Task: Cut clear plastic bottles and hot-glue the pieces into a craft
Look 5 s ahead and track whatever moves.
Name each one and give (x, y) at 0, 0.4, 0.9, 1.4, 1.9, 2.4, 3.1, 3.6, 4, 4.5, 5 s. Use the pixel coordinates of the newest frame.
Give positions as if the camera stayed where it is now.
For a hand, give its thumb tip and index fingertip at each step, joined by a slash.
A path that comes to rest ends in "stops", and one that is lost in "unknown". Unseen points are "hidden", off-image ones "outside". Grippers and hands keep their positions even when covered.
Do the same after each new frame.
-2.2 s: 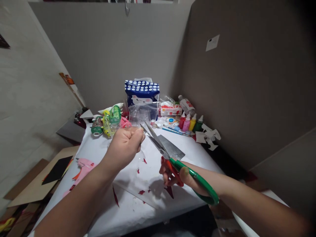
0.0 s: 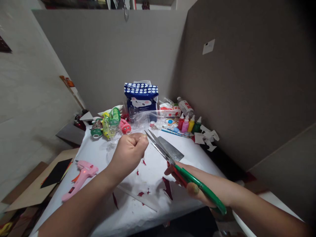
clear plastic piece: (148, 130) (149, 131) (150, 131) (149, 132) (150, 133) (149, 131) (150, 131) (150, 133) (151, 139) (154, 139) (151, 137)
left hand: (145, 137)/(140, 154) (147, 137)/(139, 152) (146, 142)/(140, 153) (147, 139)/(140, 153) (146, 141)/(139, 153) (142, 132)/(137, 147) (142, 134)/(133, 148) (148, 135)/(144, 152) (152, 141)/(144, 155) (153, 140)/(146, 154) (146, 132)/(146, 146)
right hand: (186, 189)/(167, 177) (184, 188)/(168, 176) (185, 182)/(170, 176) (188, 185)/(174, 180) (189, 186)/(180, 187) (190, 186)/(179, 187) (180, 182)/(183, 183) (171, 184)/(181, 187) (175, 180)/(170, 176) (170, 178)/(176, 180) (171, 177)/(181, 182)

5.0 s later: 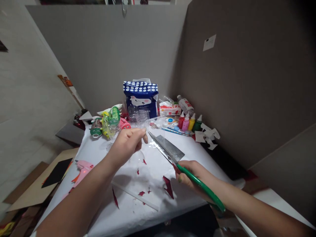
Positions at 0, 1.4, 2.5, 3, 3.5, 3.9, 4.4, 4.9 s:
green and red handled scissors: (176, 163) (176, 163) (177, 166) (175, 166) (173, 167) (170, 167) (174, 165) (169, 164)
left hand: (145, 131)/(146, 145) (150, 135)/(144, 151) (147, 134)/(141, 151) (146, 132)/(141, 150) (143, 131)/(139, 150) (138, 128)/(137, 147) (144, 134)/(141, 149) (143, 133)/(142, 151)
right hand: (172, 177)/(182, 181) (174, 177)/(181, 181) (185, 178)/(183, 188) (171, 180)/(180, 187) (169, 183)/(179, 189) (164, 182)/(174, 186) (177, 177)/(180, 185) (181, 185)/(168, 180)

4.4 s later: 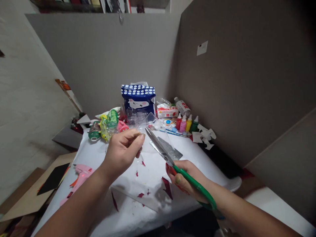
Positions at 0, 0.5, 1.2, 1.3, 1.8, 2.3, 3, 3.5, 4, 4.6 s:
green and red handled scissors: (172, 165) (167, 164) (170, 166) (170, 166) (167, 165) (176, 169) (181, 169) (178, 169) (178, 169) (168, 171)
clear plastic piece: (147, 135) (147, 139) (150, 144) (151, 142) (150, 145) (156, 151) (160, 149) (157, 148) (153, 146) (144, 134)
left hand: (142, 135)/(139, 151) (141, 135)/(140, 152) (145, 139)/(145, 154) (144, 137)/(144, 152) (151, 142)/(144, 157) (154, 150)/(144, 171) (156, 149)/(145, 166) (153, 147)/(141, 165) (147, 142)/(142, 153) (139, 139)/(130, 156)
right hand: (174, 176)/(178, 184) (178, 183)/(166, 180) (178, 180)/(174, 182) (177, 181)/(171, 183) (174, 182)/(166, 179) (203, 190)/(177, 190) (193, 187)/(187, 188) (182, 189)/(181, 189) (181, 186)/(186, 188) (172, 184)/(173, 194)

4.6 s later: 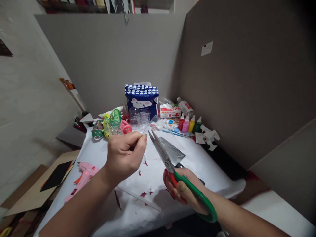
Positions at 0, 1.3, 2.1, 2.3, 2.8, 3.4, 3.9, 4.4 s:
green and red handled scissors: (172, 170) (174, 165) (174, 166) (175, 165) (173, 163) (174, 164) (174, 165) (171, 164)
clear plastic piece: (149, 134) (154, 144) (156, 142) (156, 142) (156, 142) (157, 143) (156, 142) (154, 143)
left hand: (144, 138)/(135, 155) (150, 140)/(149, 156) (153, 139)/(151, 153) (149, 137)/(151, 149) (151, 139)/(147, 157) (153, 139)/(149, 156) (150, 136)/(149, 151) (151, 139)/(149, 157)
right hand: (177, 184)/(176, 194) (183, 181)/(175, 184) (168, 177)/(180, 185) (169, 176)/(179, 184) (177, 179)/(175, 180) (169, 176)/(180, 181) (167, 178)/(176, 184) (175, 179)/(173, 182)

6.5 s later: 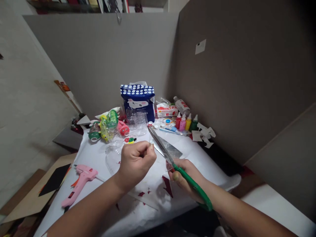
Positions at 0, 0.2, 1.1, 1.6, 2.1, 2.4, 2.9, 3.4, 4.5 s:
green and red handled scissors: (172, 164) (172, 165) (182, 174) (189, 173) (187, 168) (189, 146) (175, 143) (182, 139) (182, 139)
clear plastic piece: (156, 148) (155, 149) (158, 150) (160, 149) (158, 147) (148, 134) (139, 128) (142, 132) (145, 133)
clear plastic offcut: hidden hidden hidden hidden (165, 166) (165, 166) (165, 166) (164, 166) (152, 139)
left hand: (152, 146)/(141, 161) (152, 146)/(141, 161) (155, 150)/(144, 164) (157, 151)/(147, 164) (156, 149)/(145, 160) (146, 137)/(141, 152) (137, 129)/(137, 138) (141, 134)/(140, 140) (149, 134)/(146, 139)
right hand: (165, 174)/(177, 179) (165, 174)/(178, 180) (169, 182)/(181, 190) (173, 183)/(186, 191) (170, 177)/(183, 190) (177, 153)/(189, 159) (174, 142)/(177, 140) (171, 170)/(169, 173) (151, 144)/(150, 140)

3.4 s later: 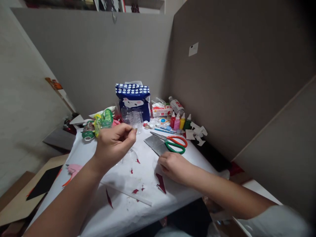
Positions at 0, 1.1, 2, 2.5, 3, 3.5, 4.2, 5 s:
clear plastic piece: (136, 130) (139, 131) (145, 142) (147, 146) (148, 145) (148, 144) (148, 141) (148, 139)
clear plastic offcut: (157, 163) (145, 136) (151, 143) (151, 145) (152, 144) (152, 143) (153, 142) (154, 139)
left hand: (135, 131)/(134, 137) (143, 132)/(140, 137) (146, 143)/(147, 148) (146, 146)/(146, 157) (147, 146)/(146, 156) (148, 146)/(148, 156) (150, 139)/(148, 148) (153, 141)/(150, 149)
right hand: (165, 167)/(162, 170) (144, 142)/(144, 138) (147, 145)/(146, 143) (147, 146)/(146, 143) (149, 147)/(148, 144) (149, 148)/(148, 144) (150, 142)/(152, 137) (152, 145)/(151, 143)

